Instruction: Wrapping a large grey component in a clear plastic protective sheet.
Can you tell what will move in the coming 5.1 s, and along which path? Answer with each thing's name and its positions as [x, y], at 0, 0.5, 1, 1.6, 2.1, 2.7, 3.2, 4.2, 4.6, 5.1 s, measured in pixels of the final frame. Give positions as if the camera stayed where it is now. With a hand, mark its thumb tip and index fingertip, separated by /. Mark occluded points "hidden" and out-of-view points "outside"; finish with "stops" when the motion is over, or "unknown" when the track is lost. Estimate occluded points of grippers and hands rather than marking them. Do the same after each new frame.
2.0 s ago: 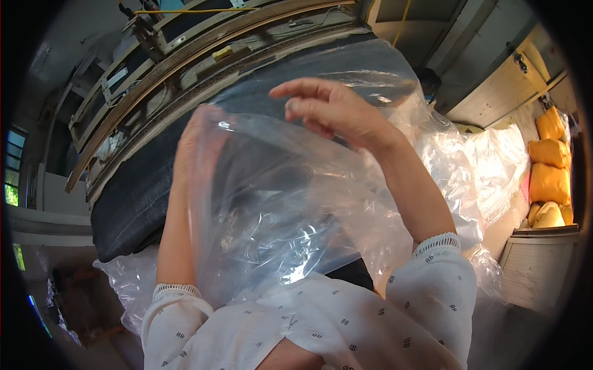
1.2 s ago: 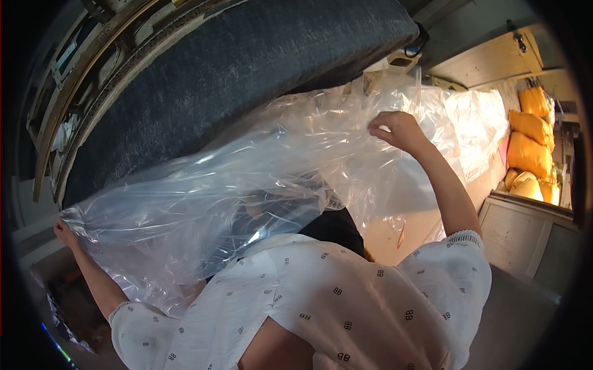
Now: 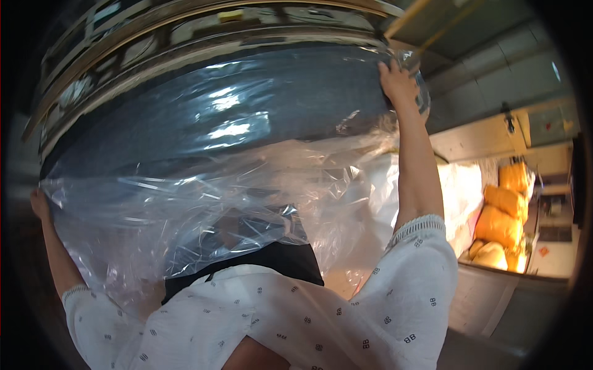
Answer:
clear plastic sheet: [241, 171] [158, 196] [110, 220] [204, 213] [239, 179] [238, 185] [235, 194] [208, 191] [192, 207] [165, 172]
left hand: [36, 187]/[34, 189] [49, 153]/[49, 152] [46, 155]/[47, 156] [71, 131]/[70, 128] [35, 220]/[36, 222] [37, 216]/[38, 217] [43, 238]/[44, 235] [29, 232]/[29, 229] [36, 264]/[34, 258] [39, 154]/[40, 150]
right hand: [383, 66]/[396, 65] [211, 59]/[209, 58] [166, 293]/[169, 285] [545, 184]/[551, 180] [383, 136]/[410, 107] [401, 107]/[412, 97] [399, 104]/[401, 98] [293, 121]/[289, 95] [290, 82]/[294, 78] [379, 21]/[384, 21]

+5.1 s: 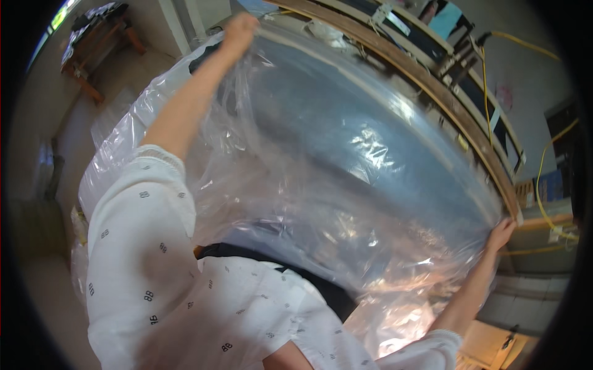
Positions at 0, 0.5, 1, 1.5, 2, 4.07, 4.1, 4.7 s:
clear plastic sheet: [338, 176] [352, 169] [347, 166] [377, 191] [387, 218] [363, 184] [365, 183] [365, 179]
left hand: [254, 21]/[254, 20] [294, 30]/[291, 28] [268, 30]/[262, 28] [259, 23]/[258, 24] [271, 45]/[274, 44] [311, 39]/[304, 39] [310, 38]/[300, 37] [299, 38]/[292, 36]
right hand: [508, 218]/[510, 219] [499, 225]/[499, 226] [501, 228]/[501, 236] [506, 240]/[504, 244] [468, 265]/[480, 264] [487, 201]/[490, 208] [487, 202]/[491, 208] [488, 207]/[482, 216]

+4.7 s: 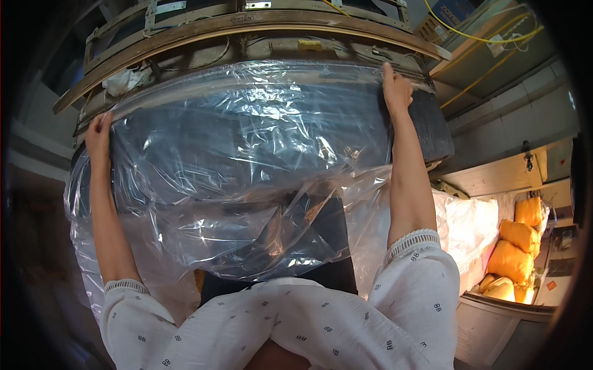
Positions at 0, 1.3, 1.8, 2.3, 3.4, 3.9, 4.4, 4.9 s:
clear plastic sheet: [241, 166] [268, 211] [326, 209] [291, 196] [259, 173] [250, 168] [237, 183] [172, 228]
left hand: [101, 114]/[98, 117] [262, 246]/[259, 230] [473, 128]/[466, 120] [229, 102]/[222, 97] [160, 88]/[146, 100] [135, 97]/[135, 99] [302, 311]/[313, 280] unknown
right hand: [392, 72]/[395, 83] [464, 131]/[461, 102] [495, 146]/[494, 126] [473, 96]/[469, 96] [376, 69]/[393, 71] [372, 76]/[376, 83] [407, 95]/[406, 97] [416, 183]/[410, 172]

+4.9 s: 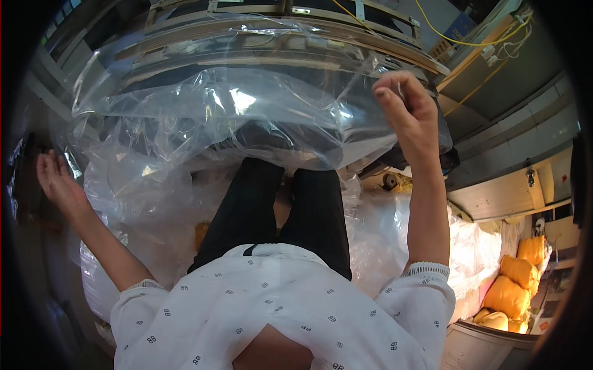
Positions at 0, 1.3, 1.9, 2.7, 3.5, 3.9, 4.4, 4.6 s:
clear plastic sheet: [218, 116] [324, 150] [314, 130] [335, 127] [175, 124] stops
clear plastic sheet: hidden [424, 243] [424, 243] [418, 250] [425, 254] [444, 242] [414, 249] [421, 209]
left hand: [49, 157]/[46, 150] [123, 95]/[120, 93] [108, 92]/[105, 91] [271, 80]/[277, 69] [486, 269]/[470, 317] [469, 286]/[465, 295] [476, 211]/[468, 213] [447, 110]/[447, 110]
right hand: [386, 89]/[385, 89] [494, 169]/[498, 163] [440, 128]/[446, 118] [399, 236]/[403, 243] [465, 298]/[466, 295] [441, 258]/[441, 256] [446, 240]/[456, 232] [516, 250]/[527, 242]

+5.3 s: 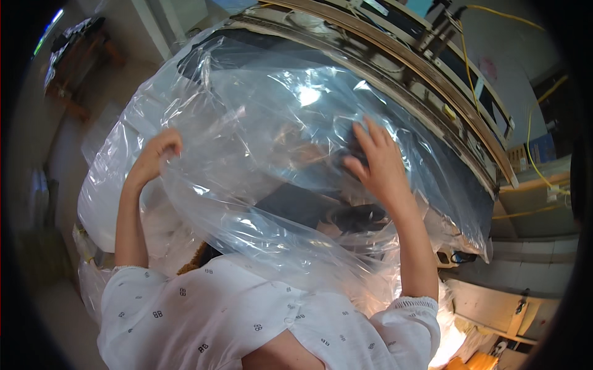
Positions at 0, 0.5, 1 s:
clear plastic sheet: [278, 190] [281, 169] [282, 156]
left hand: [171, 158]/[171, 154] [282, 62]/[276, 67] [273, 39]/[273, 40]

